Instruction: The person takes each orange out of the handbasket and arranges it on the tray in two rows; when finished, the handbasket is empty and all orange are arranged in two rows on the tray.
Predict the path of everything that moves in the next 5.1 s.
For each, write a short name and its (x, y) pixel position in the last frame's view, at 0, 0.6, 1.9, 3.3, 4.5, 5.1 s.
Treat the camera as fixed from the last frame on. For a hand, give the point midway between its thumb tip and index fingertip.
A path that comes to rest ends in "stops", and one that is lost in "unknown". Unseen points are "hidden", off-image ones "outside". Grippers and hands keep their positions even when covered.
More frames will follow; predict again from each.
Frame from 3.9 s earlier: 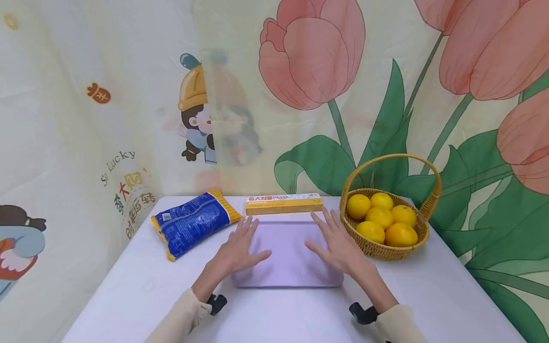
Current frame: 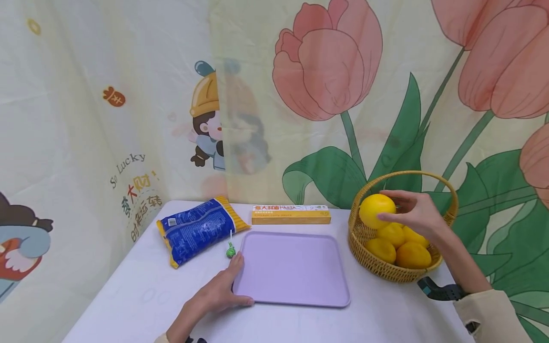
orange: (377, 211) (313, 216) (260, 239) stops
right hand: (378, 203) (314, 210) (257, 236) (326, 216) (394, 211) (388, 216)

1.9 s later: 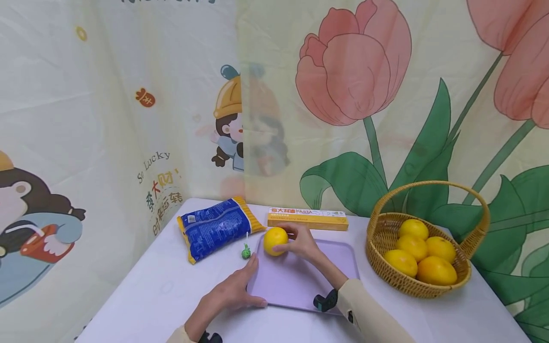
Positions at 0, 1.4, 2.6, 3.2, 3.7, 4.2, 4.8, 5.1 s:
orange: (413, 231) (413, 231) (412, 230) (409, 230) (406, 227) (407, 220) (410, 224) (410, 229)
right hand: (272, 238) (344, 222) (417, 222) (410, 226) (408, 221) (410, 212) (414, 215) (416, 219)

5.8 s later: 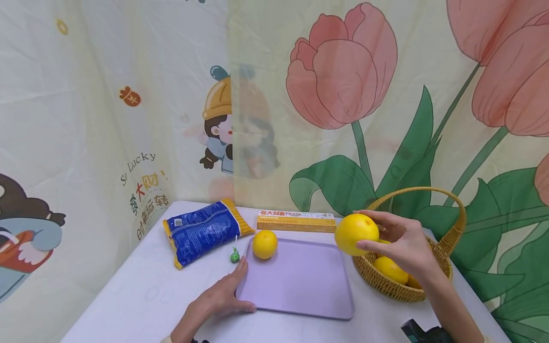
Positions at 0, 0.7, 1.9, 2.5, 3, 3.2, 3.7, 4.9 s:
orange: (357, 234) (308, 240) (299, 246) stops
right hand: (357, 226) (306, 234) (294, 241) (294, 240) (304, 237) (312, 233) (384, 218) (384, 237)

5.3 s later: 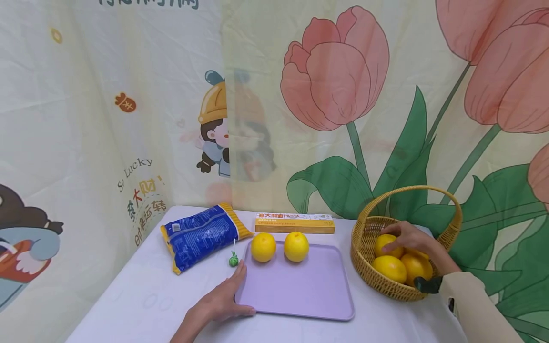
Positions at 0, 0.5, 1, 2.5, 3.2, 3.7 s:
orange: (389, 247) (386, 242) (391, 229) (329, 245) (326, 247) (325, 246)
right hand: (381, 243) (378, 237) (388, 222) (325, 239) stops

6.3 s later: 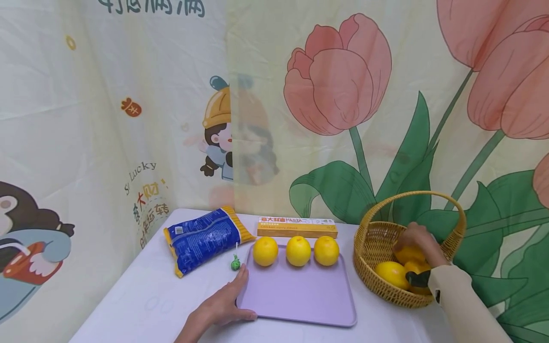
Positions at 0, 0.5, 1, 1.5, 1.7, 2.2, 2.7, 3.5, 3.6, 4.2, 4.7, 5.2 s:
orange: hidden (394, 239) (395, 241) (361, 258) (333, 267) (271, 289) (262, 291) stops
orange: (392, 275) (392, 275) (392, 275) (392, 275) (392, 275) (392, 275) (392, 275) (392, 275) (392, 275) (389, 262) (388, 254) (389, 262)
orange: (417, 272) (417, 272) (417, 272) (417, 272) (417, 272) (417, 272) (417, 272) (417, 272) (417, 272) (418, 265) (418, 259) (413, 257)

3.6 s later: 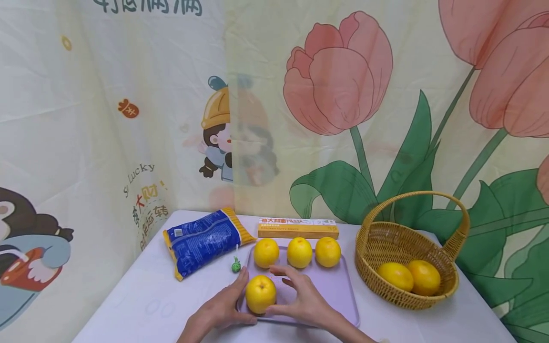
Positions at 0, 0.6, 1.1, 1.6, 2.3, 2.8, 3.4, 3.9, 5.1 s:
orange: (395, 277) (392, 263) (390, 255) (392, 263) (385, 264) (384, 258) (381, 250) (355, 261) (301, 293)
orange: (424, 277) (423, 267) (422, 260) (417, 258) stops
right hand: (267, 289) (378, 280) (393, 243) (386, 233) (374, 257) unknown

